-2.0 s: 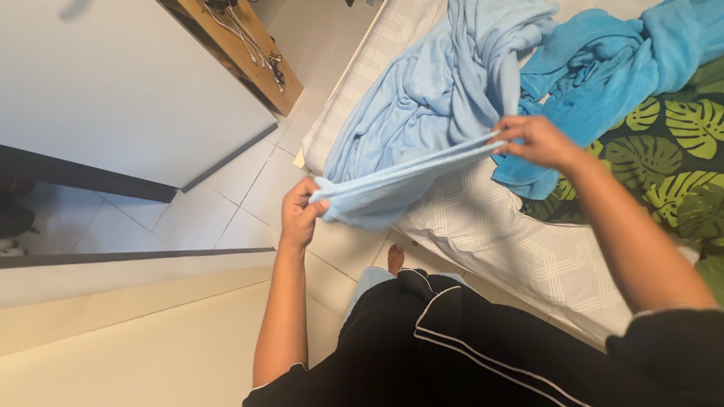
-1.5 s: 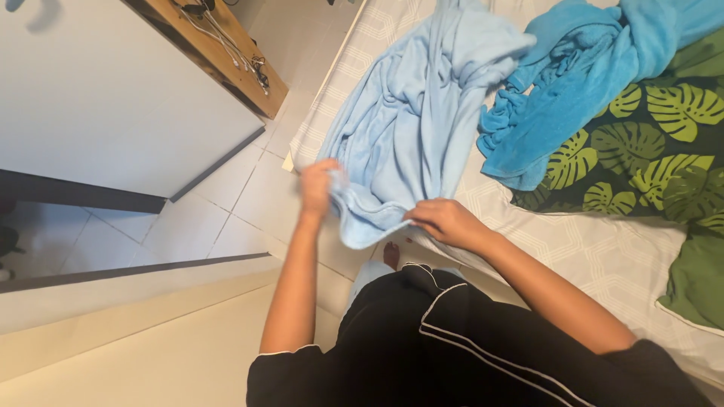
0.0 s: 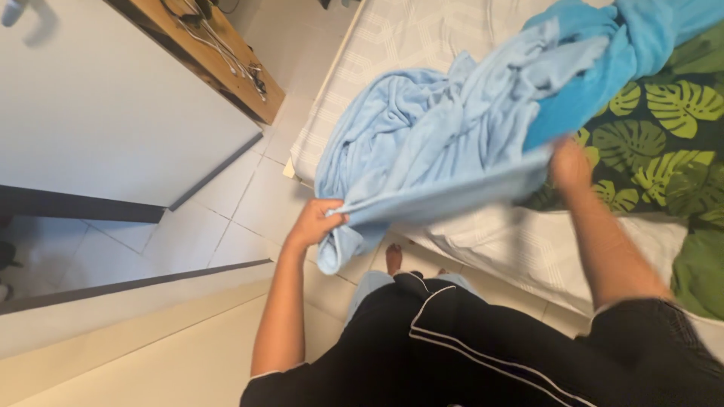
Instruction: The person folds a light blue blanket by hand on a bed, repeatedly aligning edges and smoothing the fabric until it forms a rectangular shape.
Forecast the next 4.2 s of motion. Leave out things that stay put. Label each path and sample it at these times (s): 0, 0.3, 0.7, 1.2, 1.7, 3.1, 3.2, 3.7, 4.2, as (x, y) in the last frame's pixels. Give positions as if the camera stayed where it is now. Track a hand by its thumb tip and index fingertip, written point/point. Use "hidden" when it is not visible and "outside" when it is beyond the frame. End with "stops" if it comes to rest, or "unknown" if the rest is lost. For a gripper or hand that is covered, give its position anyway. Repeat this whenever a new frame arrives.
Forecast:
light blue fleece blanket: (441, 141) (456, 138) (441, 143) (429, 134) (432, 141) (444, 137) (445, 138) (424, 146) (437, 139)
left hand: (345, 220)/(345, 221) (344, 206)/(339, 207) (359, 234)/(352, 225) (358, 234)/(349, 226) (359, 217)/(355, 212) (425, 223)/(419, 210) (422, 221)/(407, 215) (333, 190)/(320, 199) (306, 149)/(306, 156)
right hand: (556, 150)/(558, 147) (613, 125)/(605, 122) (469, 184)/(459, 166) (410, 187)/(405, 179) (405, 227)/(410, 216) (424, 214)/(429, 200) (428, 210)/(432, 195) (481, 185)/(472, 173) (592, 98)/(600, 91)

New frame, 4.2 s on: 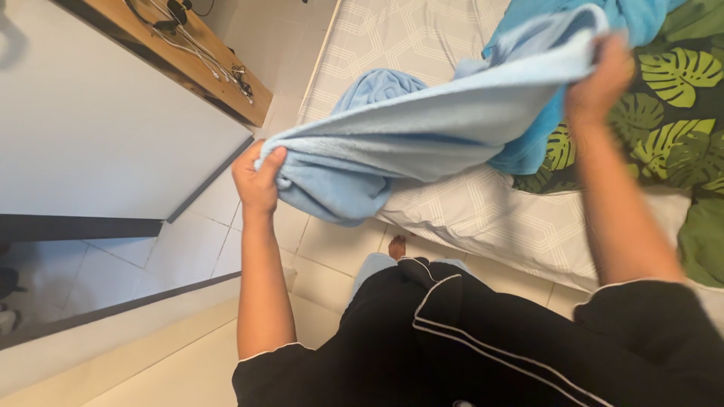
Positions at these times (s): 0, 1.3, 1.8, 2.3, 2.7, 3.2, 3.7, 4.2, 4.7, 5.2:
light blue fleece blanket: (419, 127) (421, 134) (421, 134) (429, 134) (435, 136) (434, 133) (432, 133) (425, 129) (429, 135) (442, 149)
left hand: (283, 151)/(285, 157) (312, 165)/(311, 174) (329, 170)/(330, 177) (351, 167)/(356, 168) (365, 168)/(370, 167) (376, 152)/(376, 155) (372, 143)/(376, 145) (304, 131)/(315, 128) (266, 108)/(273, 108) (274, 115)/(279, 113)
right hand: (574, 69)/(582, 61) (424, 183)/(421, 172) (424, 174)/(417, 154) (436, 171)/(423, 155) (405, 167)/(401, 155) (421, 164)/(423, 156) (426, 184)/(428, 175) (594, 100)/(614, 76) (550, 183)/(552, 175) (581, 201)/(587, 193)

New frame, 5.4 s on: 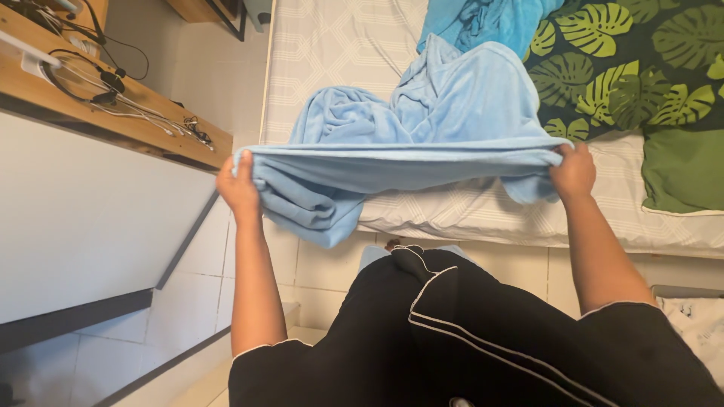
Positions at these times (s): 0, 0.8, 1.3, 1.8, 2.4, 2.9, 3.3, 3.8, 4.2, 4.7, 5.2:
light blue fleece blanket: (405, 141) (411, 143) (422, 152) (420, 149) (416, 146) (408, 146) (403, 140) (407, 133) stops
left hand: (247, 153)/(250, 157) (314, 160)/(305, 173) (363, 195)/(353, 170) (431, 196)/(423, 185) (387, 143)/(373, 137) (393, 151)/(378, 147) (394, 158)/(378, 153) (387, 164)/(375, 161) (398, 160)/(386, 160) (396, 161)/(384, 161) (398, 154)/(386, 153)
right hand: (547, 169)/(556, 155) (418, 193)/(419, 179) (436, 216)/(435, 206) (460, 202)/(462, 192) (497, 197)/(497, 186) (490, 197)/(494, 191) (457, 212)/(458, 206) (452, 197)/(454, 180) (450, 195)/(447, 183) (471, 180)/(476, 169) (476, 191)/(473, 187)

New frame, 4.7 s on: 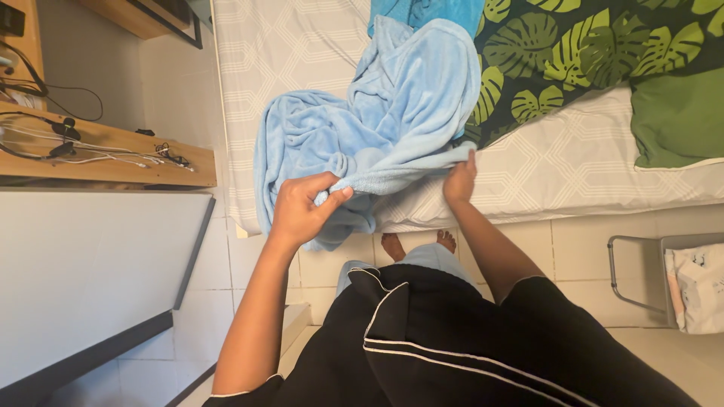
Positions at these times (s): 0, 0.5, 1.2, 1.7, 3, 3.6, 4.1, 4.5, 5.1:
light blue fleece blanket: (371, 133) (372, 134) (376, 133) (373, 136) (355, 166) (407, 185) (372, 211) (373, 209) (362, 152)
left hand: (349, 190)/(337, 191) (348, 183)/(338, 182) (340, 179)/(332, 179) (339, 176)/(329, 175) (246, 152)/(245, 161) (277, 228)/(278, 203) (432, 190)/(447, 174) (432, 176)/(445, 144) (348, 70)/(335, 38)
right hand: (456, 166)/(459, 152) (463, 177)/(459, 172) (438, 189)/(429, 163) (394, 216)/(414, 196) (516, 204)/(522, 194) (635, 102)/(612, 95) (469, 169)/(457, 180) (470, 180)/(452, 190) (435, 175)/(440, 159)

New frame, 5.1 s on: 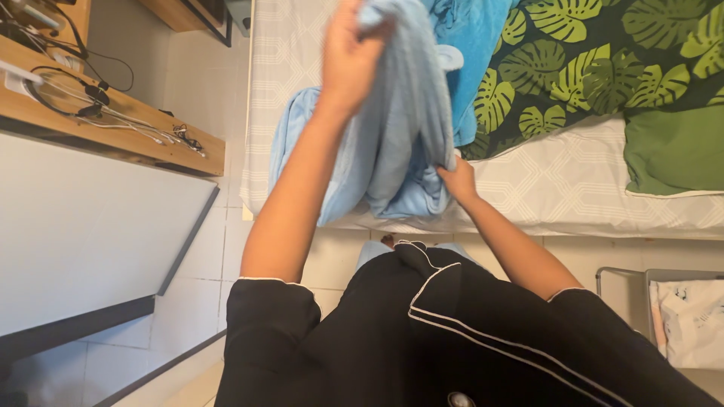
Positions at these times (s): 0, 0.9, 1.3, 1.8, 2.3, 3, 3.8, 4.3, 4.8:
light blue fleece blanket: (379, 124) (383, 108) (395, 145) (380, 144) outside outside (378, 103) stops
left hand: (388, 27)/outside (185, 83)/(169, 71) (302, 224)/(299, 223) (332, 175)/(323, 178) outside (197, 41)/(198, 31) (309, 217)/(302, 210) (328, 190)/(330, 172) (337, 182)/(335, 166)
right hand: (438, 167)/(445, 154) (687, 42)/(668, 30) (516, 185)/(506, 181) (449, 154)/(444, 152) outside outside (521, 159)/(521, 137) (355, 186)/(347, 169) (367, 167)/(364, 174)

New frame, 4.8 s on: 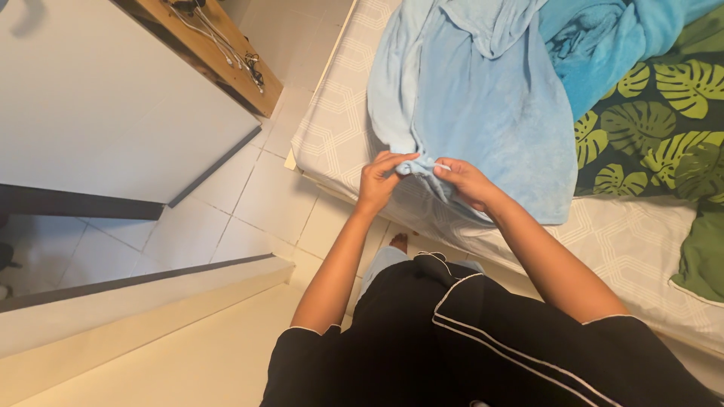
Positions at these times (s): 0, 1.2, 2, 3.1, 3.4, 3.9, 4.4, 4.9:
light blue fleece blanket: (475, 104) (493, 100) (491, 122) (502, 121) (503, 123) (507, 119) (504, 119) (501, 121)
left hand: (407, 171)/(413, 155) (448, 174)/(459, 156) (413, 171)/(424, 170) (507, 213)/(517, 202) (476, 172)/(490, 164) (481, 158)/(486, 154) (477, 167)/(484, 164) (466, 199)/(475, 194)
right hand: (437, 166)/(430, 172) (490, 213)/(482, 193) (527, 243)/(537, 227) (549, 247)/(542, 229) (558, 257)/(556, 241) (574, 247)/(585, 236) (568, 258)/(572, 240) (577, 257)/(588, 245)

